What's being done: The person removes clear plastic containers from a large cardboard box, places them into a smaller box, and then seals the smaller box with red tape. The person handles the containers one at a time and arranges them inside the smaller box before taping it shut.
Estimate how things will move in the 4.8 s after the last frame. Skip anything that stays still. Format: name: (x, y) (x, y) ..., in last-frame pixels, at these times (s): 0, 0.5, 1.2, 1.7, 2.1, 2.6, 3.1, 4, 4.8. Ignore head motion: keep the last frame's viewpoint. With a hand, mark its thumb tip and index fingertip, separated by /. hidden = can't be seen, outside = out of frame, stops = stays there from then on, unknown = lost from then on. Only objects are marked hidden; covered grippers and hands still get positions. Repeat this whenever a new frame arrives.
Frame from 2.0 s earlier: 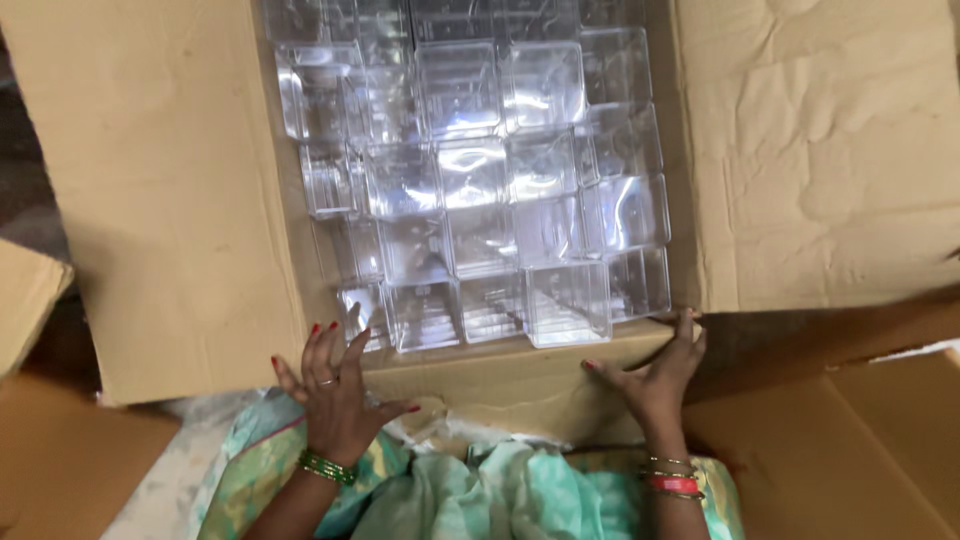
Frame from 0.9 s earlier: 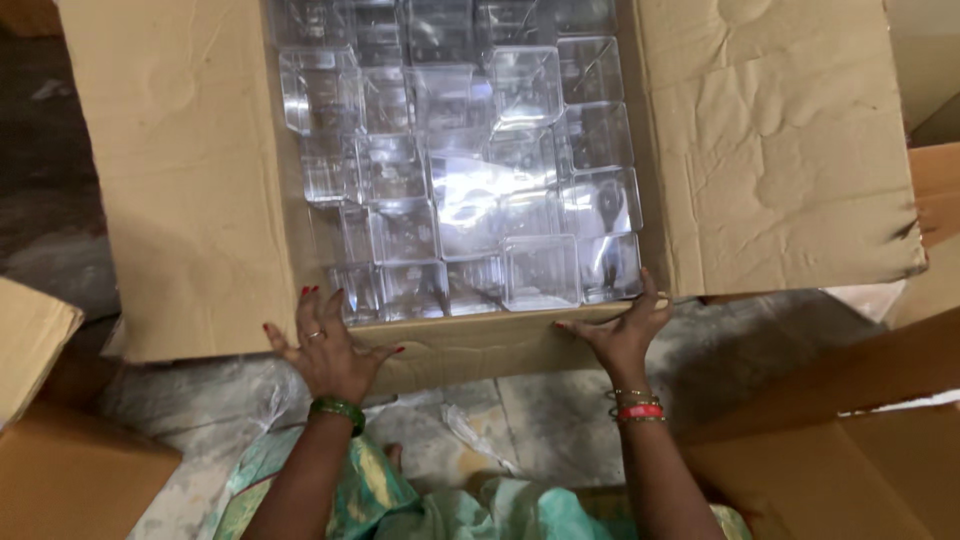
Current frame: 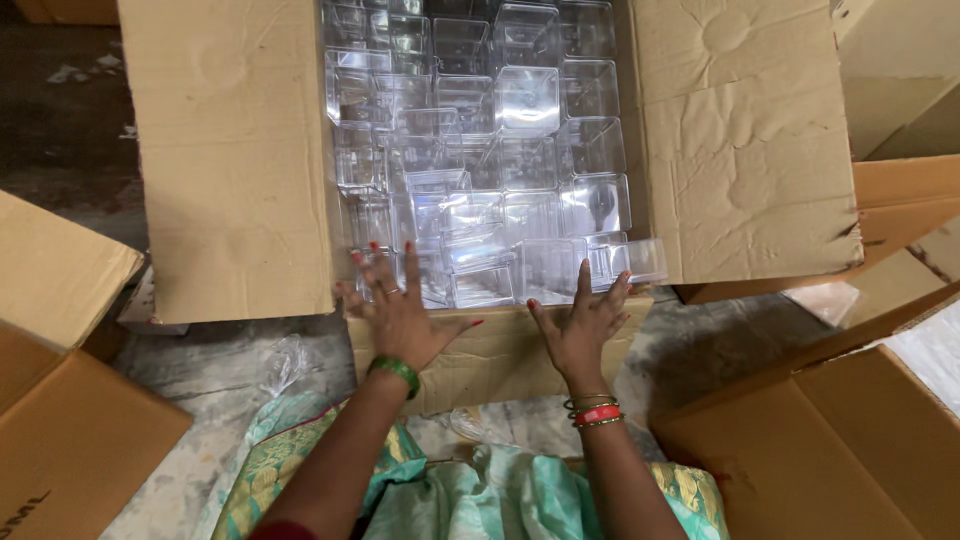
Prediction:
clear plastic container: (630, 262) (630, 262) (630, 262) (630, 262) (630, 262) (630, 262) (624, 260) (574, 359) (530, 470)
clear plastic lid: hidden hidden (628, 214) (623, 208) (653, 289) (557, 388) (620, 410) (604, 420) (586, 414)
left hand: (478, 325)/(404, 245) (485, 310)/(421, 231) (482, 286)/(430, 214) (485, 290)/(435, 215) (554, 351)/(514, 284) (564, 386)/(571, 379) (639, 297)/(622, 221) (583, 425)/(576, 337) (494, 440)/(518, 419)
right hand: (528, 305)/(589, 261) (552, 289)/(599, 251) (582, 244)/(600, 198) (604, 206)/(617, 181) (699, 247)/(677, 243) (559, 398)/(558, 370) (630, 405)/(620, 380) (627, 419)/(600, 373) (596, 411)/(568, 373)

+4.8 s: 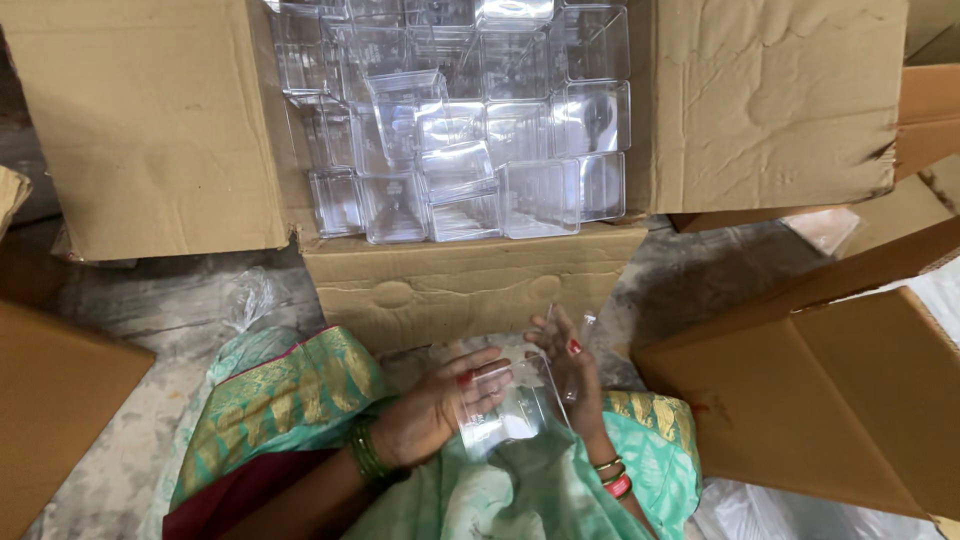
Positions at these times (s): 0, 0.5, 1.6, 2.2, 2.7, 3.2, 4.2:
clear plastic container: (507, 405) (479, 381) (456, 324) (457, 328) (459, 334) (471, 329) (607, 178)
clear plastic lid: (567, 348) (551, 325) (504, 322) (491, 332) (492, 335) (500, 330) hidden
left hand: (469, 376)/(497, 353) (444, 380)/(494, 327) (451, 313)/(443, 272) (460, 336)/(438, 277) (460, 356)/(430, 283) (470, 335)/(439, 275) (465, 237)/(426, 182)
right hand: (577, 346)/(551, 306) (561, 325)/(544, 277) (470, 373)/(507, 277) (471, 391)/(499, 284) (469, 405)/(496, 288) (463, 377)/(503, 280) (488, 213)/(456, 149)

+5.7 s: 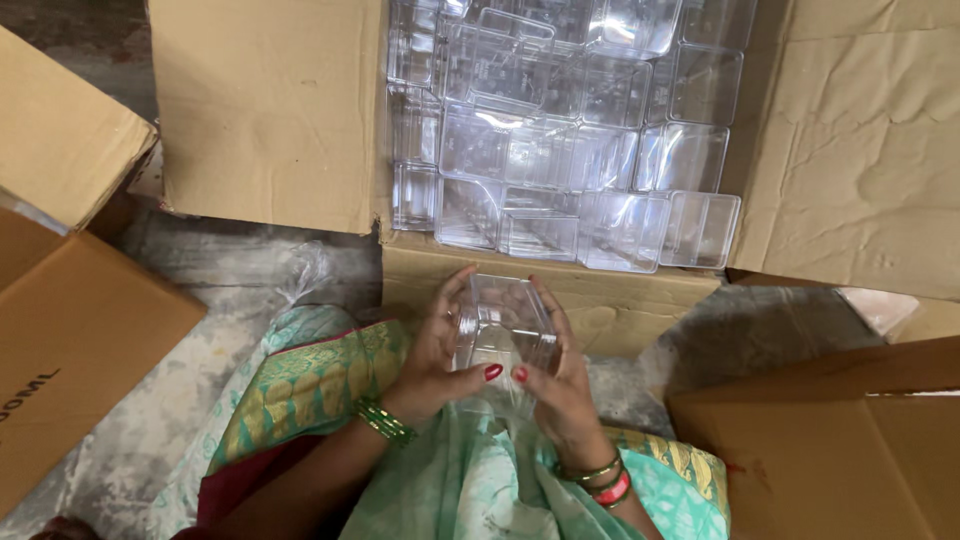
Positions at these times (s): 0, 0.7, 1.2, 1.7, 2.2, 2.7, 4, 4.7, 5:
clear plastic container: (498, 330) (511, 334) (512, 341) (735, 130) (716, 155) stops
clear plastic container: hidden hidden hidden hidden hidden hidden (511, 340) (522, 364) (526, 376)
left hand: (494, 372)/(475, 271) (498, 387)/(486, 274) (495, 397)/(476, 270) (462, 331)/(442, 267) (463, 263)/(440, 216) (527, 203)/(456, 179) (494, 387)/(477, 296) (494, 423)/(486, 307) (497, 445)/(491, 310)
right hand: (514, 369)/(530, 282) (518, 391)/(539, 283) (503, 404)/(533, 291) (686, 128)/(791, 94) (616, 119)/(729, 98) (595, 139)/(605, 118) (517, 409)/(548, 330) (516, 438)/(555, 330) (518, 449)/(566, 339)

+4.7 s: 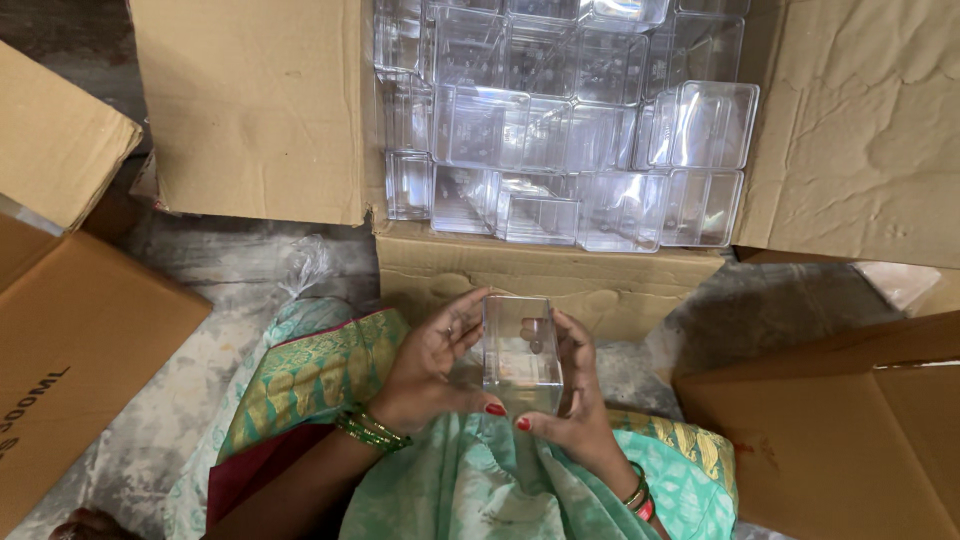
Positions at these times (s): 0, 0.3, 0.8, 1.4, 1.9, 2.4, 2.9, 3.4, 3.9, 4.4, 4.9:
clear plastic container: (522, 348) (526, 358) (528, 362) (512, 339) (510, 361) (513, 371) (516, 374) (517, 375) (514, 384) (508, 401) (503, 382)
left hand: (495, 407)/(485, 293) (499, 428)/(489, 295) (501, 438)/(494, 297) (480, 306)/(471, 279) (505, 417)/(503, 296) (513, 424)/(511, 304) (511, 428)/(504, 306) (513, 433)/(509, 309) (521, 430)/(504, 310) (515, 459)/(484, 303) (492, 438)/(474, 326)
right hand: (518, 421)/(555, 312) (520, 431)/(566, 321) (516, 437)/(567, 323) (541, 342)/(513, 310) (561, 336)/(509, 322) (552, 349)/(511, 323) (560, 351)/(514, 329) (559, 356)/(513, 328) (544, 360)/(498, 351) (495, 463)/(482, 342) (550, 403)/(541, 349)

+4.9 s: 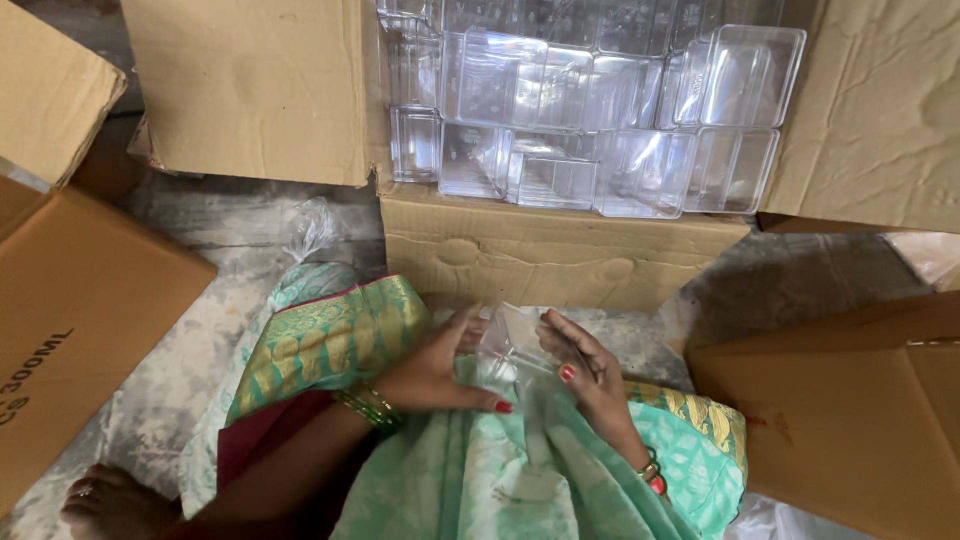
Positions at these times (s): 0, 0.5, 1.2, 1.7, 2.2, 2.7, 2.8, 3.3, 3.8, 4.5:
clear plastic container: (513, 351) (516, 354) (517, 231) (635, 64) (621, 77) (658, 72) stops
clear plastic container: hidden hidden hidden hidden hidden hidden hidden (537, 176) (546, 176) (528, 158)
left hand: (500, 406)/(482, 294) (503, 401)/(506, 301) (539, 264)/(488, 172) (508, 179)/(442, 101) (479, 110)/(520, 21) (469, 132)/(429, 19) (479, 145)/(422, 28) (571, 209)/(520, 146) (558, 208)/(536, 155) (525, 178)/(486, 123)
right hand: (560, 373)/(551, 318) (540, 420)/(529, 304) (526, 300)/(562, 181) (602, 107)/outside (599, 127)/(643, 1) (496, 93)/(534, 35) (498, 98)/(519, 44) (696, 62)/(657, 4) (561, 187)/(544, 122) (555, 194)/(562, 110)

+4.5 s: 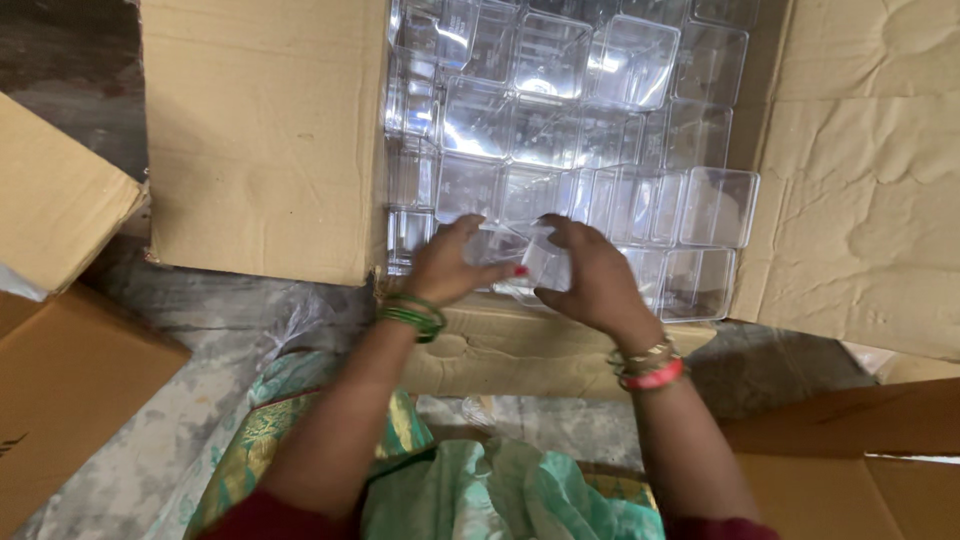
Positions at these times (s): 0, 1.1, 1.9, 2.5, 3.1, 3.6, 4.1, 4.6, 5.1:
clear plastic container: (513, 258) (470, 422) (476, 437) (482, 429) (490, 438) (489, 442) (482, 441) (494, 428) (500, 408)
left hand: (509, 274)/(474, 221) (429, 405)/(463, 400) (447, 431)/(465, 402) (453, 430)/(468, 395) (458, 440)/(478, 402) (459, 441)/(480, 406) (457, 450)/(472, 399) (477, 442)/(478, 396) (501, 447)/(475, 407)
right hand: (539, 294)/(546, 222) (476, 472)/(502, 381) (468, 505)/(515, 386) (473, 522)/(526, 388) (480, 525)/(532, 393) (480, 526)/(532, 393) (473, 517)/(522, 393) (482, 492)/(538, 383) (475, 455)/(551, 385)

